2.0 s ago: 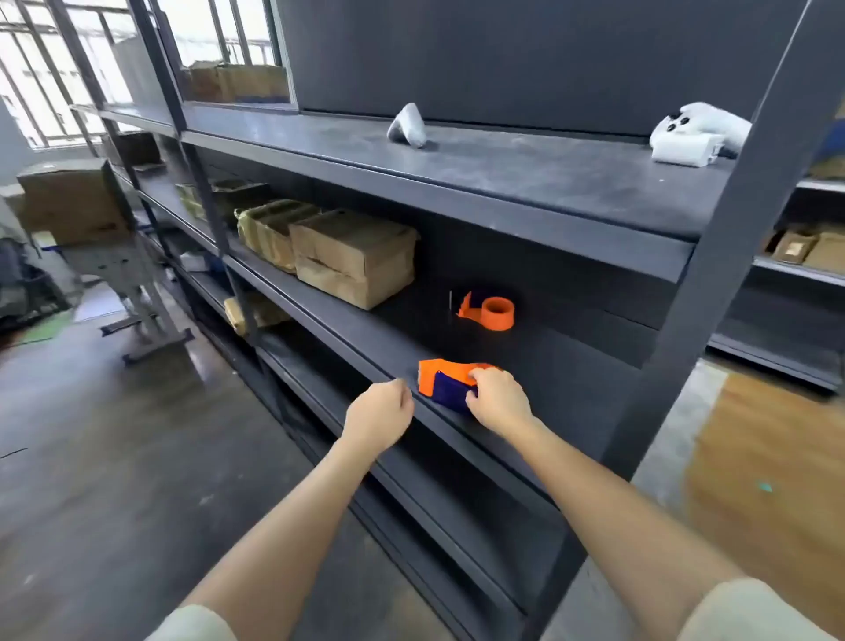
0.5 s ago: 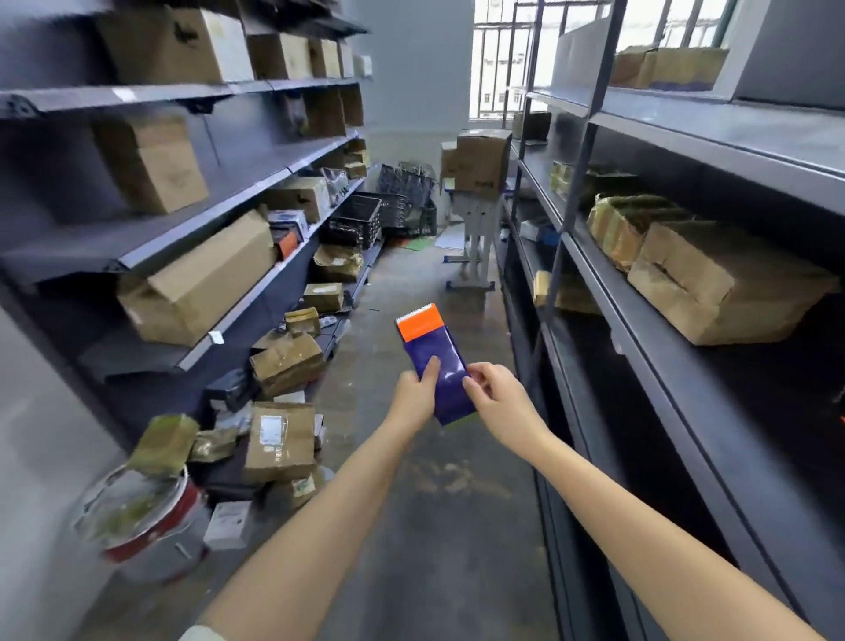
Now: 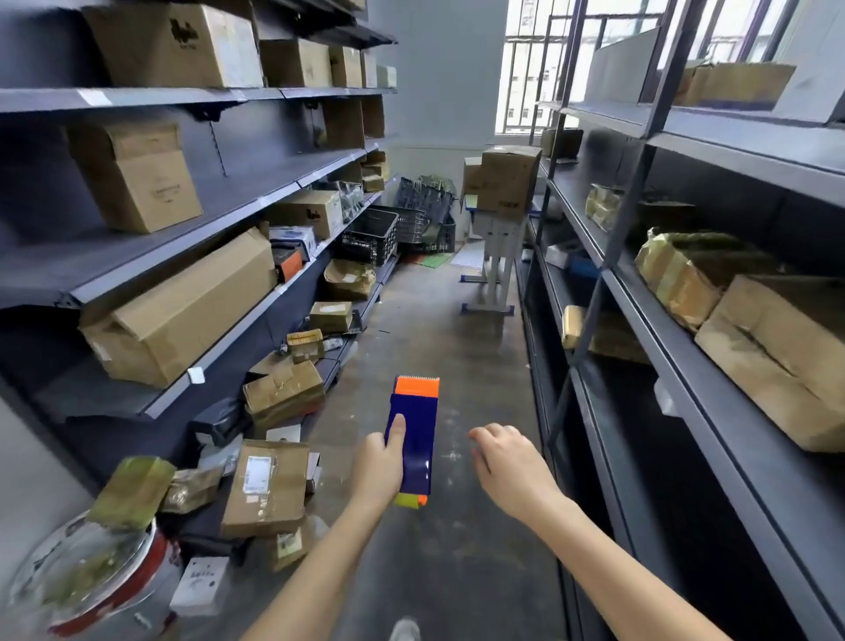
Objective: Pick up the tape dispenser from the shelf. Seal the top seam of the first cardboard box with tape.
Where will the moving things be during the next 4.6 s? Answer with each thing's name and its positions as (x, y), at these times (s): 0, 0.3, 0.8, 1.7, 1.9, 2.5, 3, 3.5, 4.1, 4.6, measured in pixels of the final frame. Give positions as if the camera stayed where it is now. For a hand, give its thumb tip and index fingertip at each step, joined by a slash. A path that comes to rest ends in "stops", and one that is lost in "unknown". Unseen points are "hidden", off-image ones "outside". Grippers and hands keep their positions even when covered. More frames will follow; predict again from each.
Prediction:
orange and blue tape dispenser: (413, 439) (432, 333) (443, 248) (427, 180) (431, 165) (448, 143) (478, 141) (487, 142) stops
left hand: (397, 413)/(400, 455) (427, 312)/(431, 344) (437, 230)/(437, 259) (423, 178)/(425, 187) (428, 164)/(428, 170) (447, 142)/(444, 147) (478, 142)/(474, 148) (485, 141)/(484, 141) stops
right hand: (476, 440)/(468, 424) (453, 330)/(445, 320) (458, 245)/(452, 236) (431, 176)/(428, 175) (435, 163)/(431, 160) (449, 144)/(448, 140) (471, 142)/(480, 142) (483, 145)/(490, 141) stops

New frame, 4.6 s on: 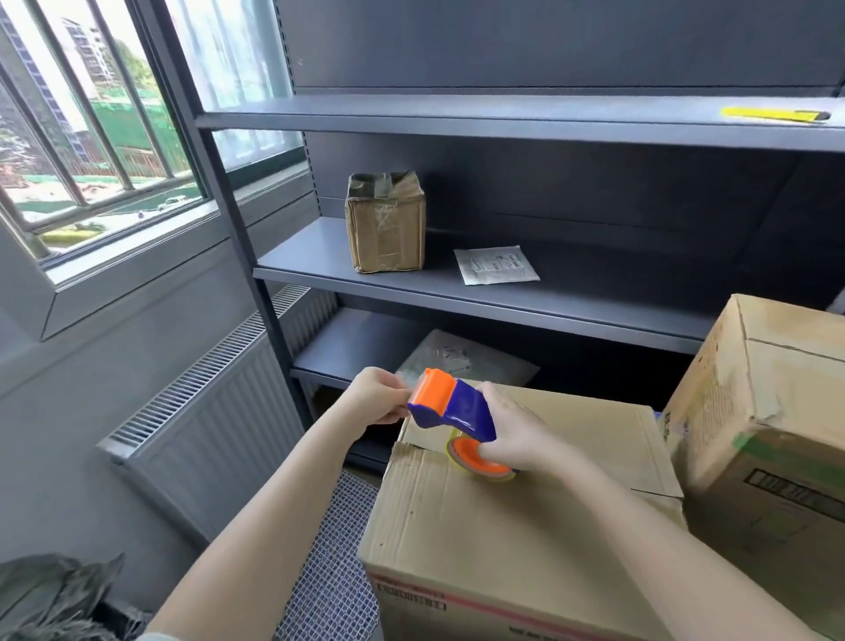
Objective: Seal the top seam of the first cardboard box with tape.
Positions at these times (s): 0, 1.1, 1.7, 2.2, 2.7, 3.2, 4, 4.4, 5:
orange and blue tape dispenser: (462, 420) (464, 416) (451, 425) (504, 439) (513, 446) (510, 447) (504, 450) (496, 456) (566, 474)
left hand: (412, 394)/(414, 401) (431, 383)/(425, 401) (398, 393)/(396, 421) (352, 407)/(345, 433) (368, 411)/(357, 435) (395, 439)/(383, 461) (427, 429)/(402, 436) (421, 429)/(389, 411) (432, 426)/(401, 400)
right hand: (463, 446)/(463, 395) (460, 434)/(477, 364) (457, 426)/(435, 364) (514, 417)/(473, 381) (519, 428)/(483, 388) (513, 427)/(478, 389) (509, 427)/(471, 393) (504, 433)/(463, 399) (572, 445)/(523, 415)

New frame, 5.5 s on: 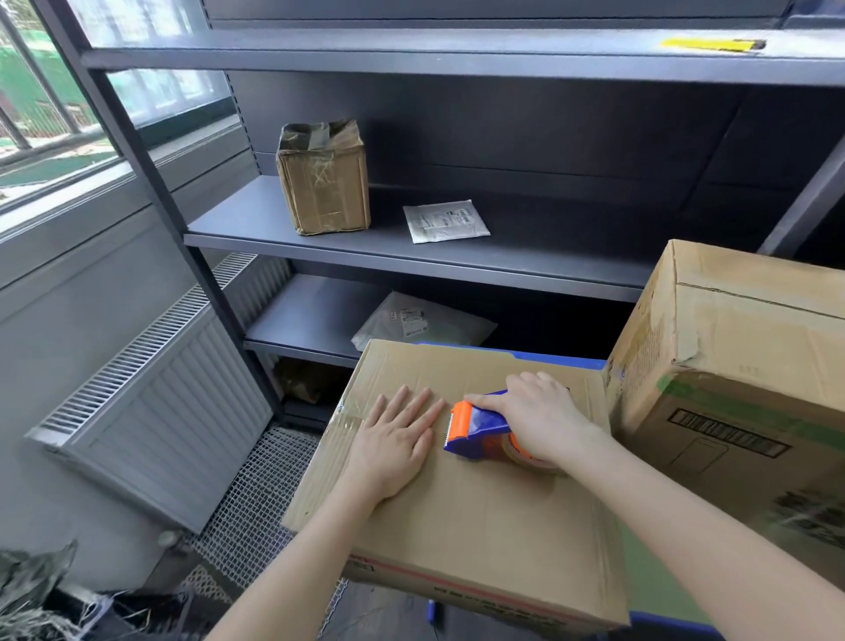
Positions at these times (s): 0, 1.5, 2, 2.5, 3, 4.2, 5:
orange and blue tape dispenser: (495, 431) (536, 439) (547, 436) (653, 456) (686, 463) (777, 486) (719, 469)
left hand: (428, 428)/(443, 392) (453, 436)/(465, 396) (454, 424)/(468, 390) (495, 416)/(487, 381) (535, 428)/(537, 391) (592, 442)/(556, 389) (571, 444)/(552, 387)
right hand: (503, 392)/(457, 373) (524, 398)/(476, 376) (532, 412)/(489, 376) (621, 417)/(566, 385) (646, 429)/(588, 392) (707, 458)/(646, 409) (674, 464)/(624, 418)

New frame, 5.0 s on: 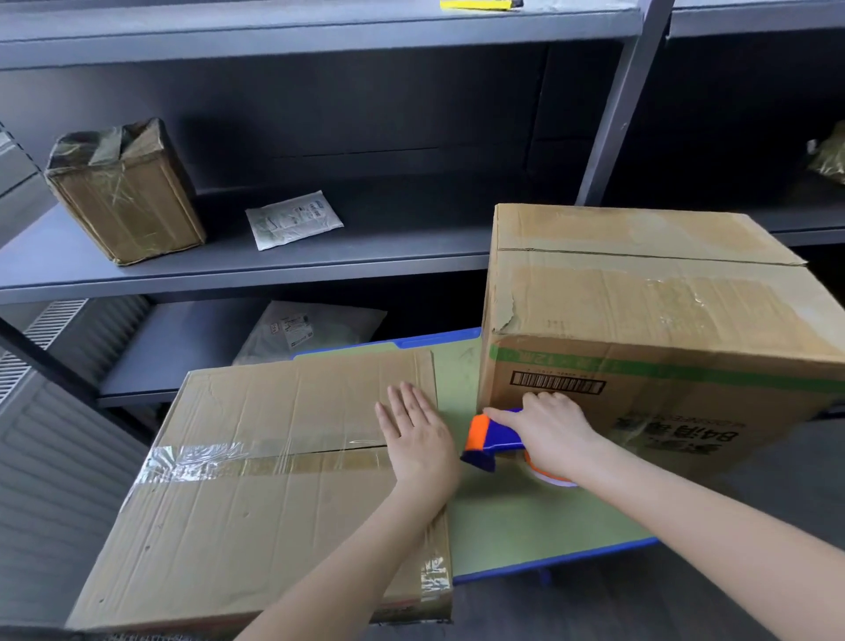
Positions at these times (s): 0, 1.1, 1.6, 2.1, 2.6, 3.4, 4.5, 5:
orange and blue tape dispenser: (515, 440) (330, 433) (232, 460) (227, 438) stops
cardboard box with red stripe: (280, 496) (280, 496) (287, 512) (299, 513) (324, 520) (317, 506) (197, 485) (251, 478)
left hand: (434, 429)/(406, 378) (286, 436)/(291, 390) (250, 448)/(224, 415) (241, 454)/(210, 426) (246, 459)/(221, 444) (285, 395)/(278, 366) (149, 346)/(130, 321) (181, 384)/(148, 384)
right hand: (522, 423)/(476, 391) (388, 443)/(352, 385) (337, 459)/(287, 409) outside/(307, 542) (351, 571)/(297, 513) (330, 549)/(471, 487) (231, 476)/(405, 398) (356, 387)/(400, 352)

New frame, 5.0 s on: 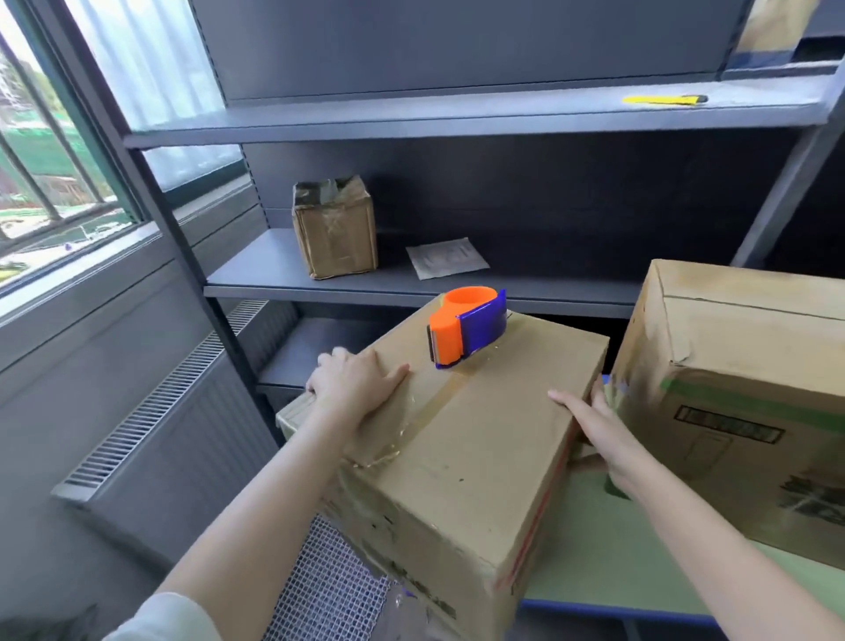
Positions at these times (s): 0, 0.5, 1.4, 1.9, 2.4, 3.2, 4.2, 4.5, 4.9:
orange and blue tape dispenser: (466, 325) (466, 325) (466, 325) (515, 349) (517, 357) (534, 422) (533, 535) (579, 539) (622, 570)
cardboard box with red stripe: (446, 449) (498, 475) (528, 460) stops
left hand: (406, 364)/(370, 363) (449, 429)/(412, 411) (480, 402)/(459, 395) (490, 390)/(495, 384) (486, 380)/(487, 384) (478, 406)/(478, 421) (440, 477)/(440, 502) (361, 470)/(363, 503) (378, 500)/(380, 522)
right hand: (548, 388)/(574, 370) (583, 420)/(602, 397) (574, 393)/(566, 364) (531, 365)/(506, 326) (517, 387)/(506, 349) (526, 438)/(527, 377) (521, 490)/(470, 432) (551, 471)/(490, 433) (584, 493)/(525, 452)

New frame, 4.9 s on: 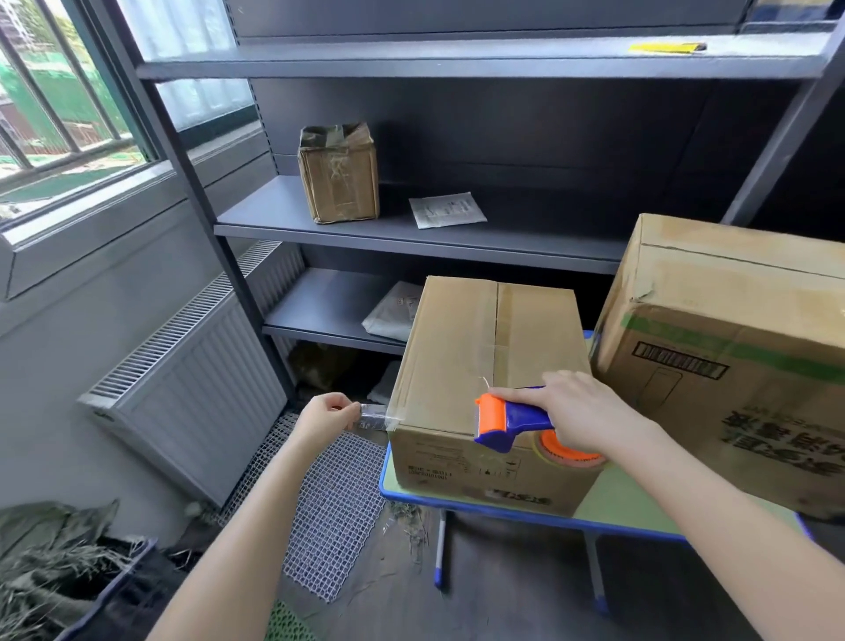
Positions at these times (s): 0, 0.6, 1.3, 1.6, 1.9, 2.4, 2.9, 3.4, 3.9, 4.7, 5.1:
orange and blue tape dispenser: (532, 426) (535, 427) (541, 429) (537, 428) (502, 421) (531, 421) (603, 438) (565, 428) (638, 448) (619, 465) (604, 361)
cardboard box with red stripe: (492, 393) (492, 393) (492, 393) (492, 393) (482, 383) (492, 364) stops
left hand: (357, 404)/(358, 423) (369, 408)/(370, 426) (439, 444)/(440, 411) (442, 443)/(444, 419) (434, 447)/(435, 406) (444, 429)/(448, 415) (470, 442)/(455, 411) (501, 415)/(487, 401) (511, 434)/(493, 398) (551, 454)/(555, 427) (541, 440)/(550, 421)
right hand: (533, 401)/(485, 363) (536, 411)/(492, 363) (536, 414)/(496, 372) (533, 416)/(495, 372) (509, 399)/(461, 363) (528, 393)/(485, 366) (607, 416)/(552, 379) (570, 409)/(530, 370) (646, 430)/(594, 390) (618, 449)/(580, 424) (602, 370)/(620, 318)

